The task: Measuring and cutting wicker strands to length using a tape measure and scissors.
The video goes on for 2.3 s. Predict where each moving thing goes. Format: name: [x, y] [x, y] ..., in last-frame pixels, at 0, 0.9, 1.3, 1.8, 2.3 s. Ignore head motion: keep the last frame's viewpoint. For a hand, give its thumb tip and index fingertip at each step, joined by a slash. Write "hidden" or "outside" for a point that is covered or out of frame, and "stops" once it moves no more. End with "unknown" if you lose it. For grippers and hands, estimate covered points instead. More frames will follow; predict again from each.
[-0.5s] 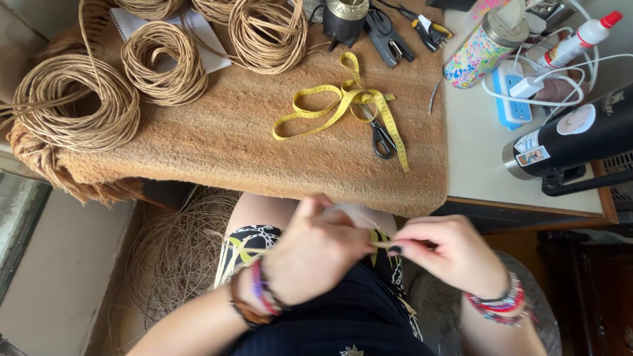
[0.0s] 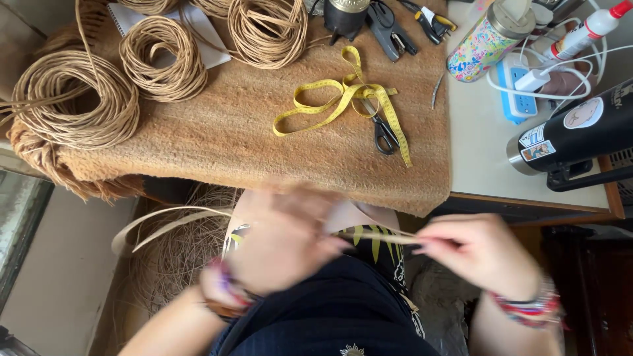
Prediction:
bunch of pale wicker strands: [381, 237] [374, 241] [374, 206] [358, 205] [372, 236]
left hand: [337, 243]/[328, 230] [365, 245]/[358, 242] [229, 198]/[250, 197] [272, 209]/[287, 207] [379, 243]/[373, 218]
right hand: [427, 243]/[420, 243] [386, 239]/[388, 242] [470, 230]/[461, 227] [451, 225]/[442, 226] [379, 236]/[375, 235]

